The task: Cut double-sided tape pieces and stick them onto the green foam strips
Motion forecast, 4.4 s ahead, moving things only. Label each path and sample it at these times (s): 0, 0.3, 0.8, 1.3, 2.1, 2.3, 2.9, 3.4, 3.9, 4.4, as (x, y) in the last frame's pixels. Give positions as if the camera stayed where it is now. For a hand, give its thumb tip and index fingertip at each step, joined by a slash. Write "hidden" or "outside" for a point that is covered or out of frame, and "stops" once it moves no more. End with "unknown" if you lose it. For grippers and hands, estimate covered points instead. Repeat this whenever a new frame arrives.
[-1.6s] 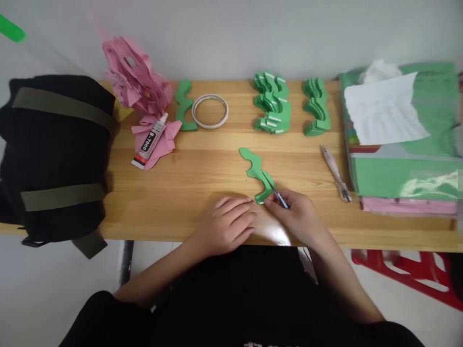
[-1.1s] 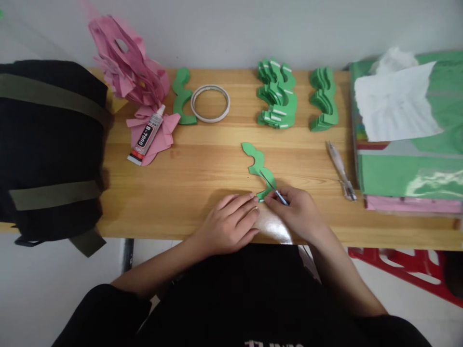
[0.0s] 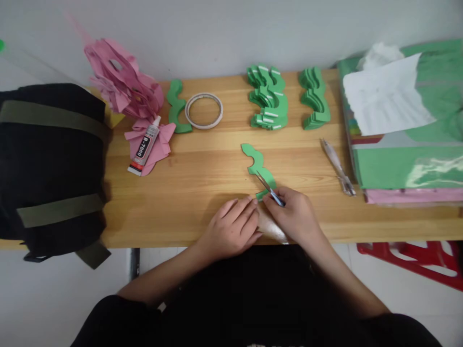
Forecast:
blue-handled thread snips: (271, 192) (270, 192) (269, 190) (300, 184) (270, 166) (267, 163) (265, 164) (288, 152) (302, 154) (308, 162)
white double-sided tape roll: (204, 111) (204, 111) (204, 111) (204, 111) (204, 111) (204, 111) (204, 111) (204, 111) (227, 115) (247, 150)
left hand: (263, 232)/(258, 212) (265, 235)/(259, 211) (269, 241)/(261, 211) (254, 207)/(265, 199) (255, 206)/(256, 180) (257, 205)/(256, 178) (262, 206)/(256, 175) (239, 152)/(237, 144) (226, 129)/(228, 129) (266, 172)/(263, 169)
right hand: (266, 198)/(265, 200) (266, 198)/(265, 200) (265, 197)/(269, 200) (284, 189)/(282, 197) (264, 170)/(268, 179) (263, 169)/(266, 177) (262, 171)/(265, 177) (279, 159)/(283, 168) (290, 151)/(285, 162) (281, 165)/(278, 155)

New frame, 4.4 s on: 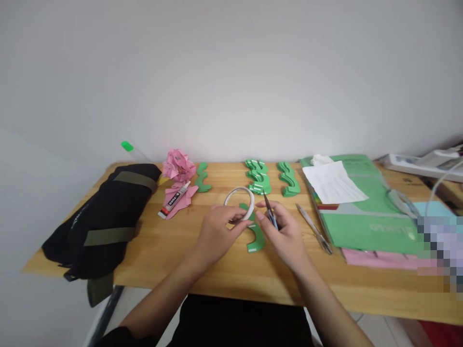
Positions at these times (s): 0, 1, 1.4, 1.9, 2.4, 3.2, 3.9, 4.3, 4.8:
blue-handled thread snips: (271, 213) (262, 165) (249, 164) (256, 150) (260, 163) (252, 167) (251, 168) (277, 164) (285, 186)
white double-sided tape roll: (239, 204) (228, 157) (229, 163) (227, 167) (227, 171) (230, 178) (229, 180) (225, 163) (225, 170)
small white tape piece: hidden hidden hidden (242, 141) (247, 151) (241, 159) hidden hidden hidden
small white tape piece: hidden hidden hidden hidden hidden hidden hidden (263, 148) (270, 169)
left hand: (250, 219)/(248, 217) (230, 164)/(231, 163) (230, 170)/(234, 166) (232, 170)/(232, 167) (230, 169)/(231, 151) (234, 174)/(240, 153) (235, 174)/(241, 160) (228, 168)/(223, 141) (233, 175)/(232, 155)
right hand: (255, 213)/(256, 208) (264, 157)/(270, 181) (247, 155)/(261, 183) (256, 147)/(261, 173) (262, 160)/(265, 174) (249, 163)/(259, 181) (246, 163)/(262, 182) (273, 159)/(280, 172) (284, 183)/(286, 190)

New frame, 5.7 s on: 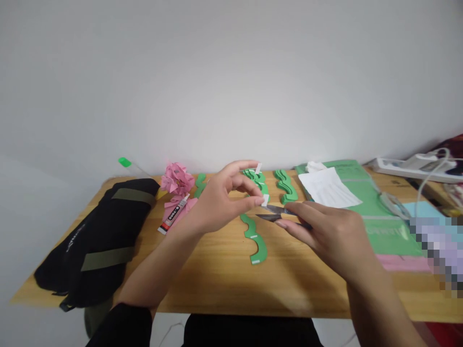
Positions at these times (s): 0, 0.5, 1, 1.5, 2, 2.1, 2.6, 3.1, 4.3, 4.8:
blue-handled thread snips: (281, 215) (278, 203) (272, 193) (270, 193) (267, 210) (266, 220) (264, 253) (272, 251) (254, 211) (254, 213)
small white tape piece: (258, 168) (246, 162) (246, 166) (246, 167) (233, 174) (221, 174) (231, 190) (239, 202) hidden hidden
small white tape piece: (265, 200) (259, 178) (257, 181) (255, 182) (237, 193) (230, 189) (243, 228) (237, 212) (234, 211) (233, 210)
left hand: (265, 199)/(259, 166) (263, 180)/(245, 160) (267, 183)/(248, 164) (265, 183)/(246, 165) (246, 194)/(233, 174) (239, 199)/(226, 175) (245, 246)/(257, 214) (241, 242)/(243, 201) (235, 223)/(226, 196) (235, 225)/(228, 197)
right hand: (278, 221)/(286, 214) (285, 199)/(269, 209) (276, 195)/(266, 204) (274, 195)/(267, 208) (269, 214)/(265, 222) (265, 225)/(265, 230) (257, 255)/(266, 259) (263, 259)/(269, 257) (245, 214)/(249, 220) (247, 215)/(248, 222)

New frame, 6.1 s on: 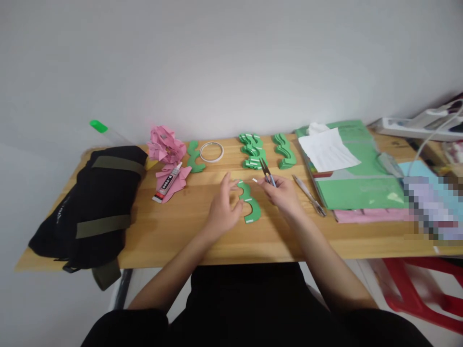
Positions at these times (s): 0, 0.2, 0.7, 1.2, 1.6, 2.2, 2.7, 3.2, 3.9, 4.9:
blue-handled thread snips: (268, 175) (273, 183) (266, 191) (260, 193) (261, 196) (259, 178) (256, 181) (255, 182) (274, 174) (279, 179)
wavy green foam strip: (248, 200) (249, 200) (248, 195) (245, 194) (244, 189) (243, 184) (240, 181) (240, 182) (244, 190) (244, 190)
left hand: (245, 204)/(234, 174) (254, 223)/(246, 190) (248, 217)/(242, 190) (240, 211)/(237, 189) (227, 201)/(235, 181) (245, 209)/(246, 181) (248, 212)/(244, 179) (247, 211)/(244, 180) (249, 199)/(249, 177) (256, 186)/(256, 189)
right hand: (257, 180)/(260, 187) (265, 187)/(269, 191) (260, 194)/(263, 190) (256, 196)/(256, 189) (256, 198)/(256, 190) (253, 181)/(259, 186) (253, 184)/(255, 189) (251, 185)/(254, 189) (266, 177)/(271, 189) (262, 183)/(263, 192)

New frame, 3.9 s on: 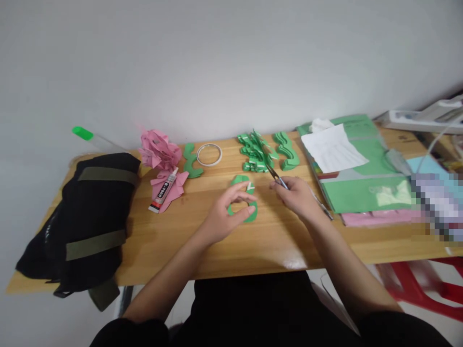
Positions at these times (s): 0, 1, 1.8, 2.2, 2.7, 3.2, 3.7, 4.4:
blue-handled thread snips: (278, 178) (286, 188) (283, 187) (276, 202) (270, 204) (268, 198) stops
small white tape piece: hidden (263, 194) (264, 188) (255, 175) (258, 181) (258, 182) (259, 182) (260, 185)
left hand: (253, 208)/(251, 183) (261, 197)/(260, 200) (266, 192)/(261, 195) (259, 177)/(253, 183) (261, 181)/(253, 186) (261, 182)/(254, 187) (262, 183)/(254, 189) (266, 189)/(258, 190)
right hand: (269, 182)/(275, 194) (268, 194)/(268, 202) (269, 190)/(263, 191) (280, 189)/(263, 209) (273, 194)/(261, 215) (273, 193)/(266, 215) (270, 192)/(266, 214) (268, 207)/(270, 216)

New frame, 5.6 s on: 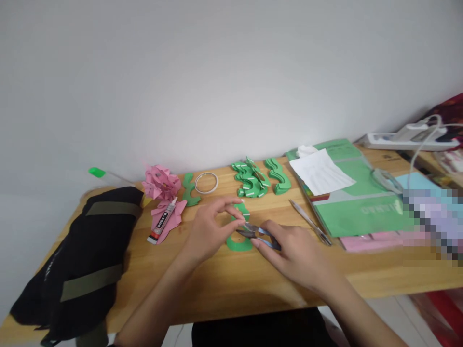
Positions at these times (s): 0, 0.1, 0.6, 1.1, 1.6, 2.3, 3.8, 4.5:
blue-handled thread snips: (258, 234) (257, 235) (267, 182) (256, 191) (246, 197) (279, 206) (266, 229) (284, 224)
left hand: (244, 219)/(242, 203) (239, 213)/(236, 198) (249, 171)/(241, 154) (245, 168)/(232, 148) (239, 174)/(225, 152) (242, 226)/(234, 195) (276, 281)/(257, 253) (230, 249)/(229, 230)
right hand: (252, 241)/(261, 242) (254, 239)/(262, 238) (263, 192)/(268, 180) (261, 188)/(256, 186) (248, 197)/(245, 195) (259, 210)/(263, 216) (255, 233)/(256, 244) (269, 228)/(269, 235)

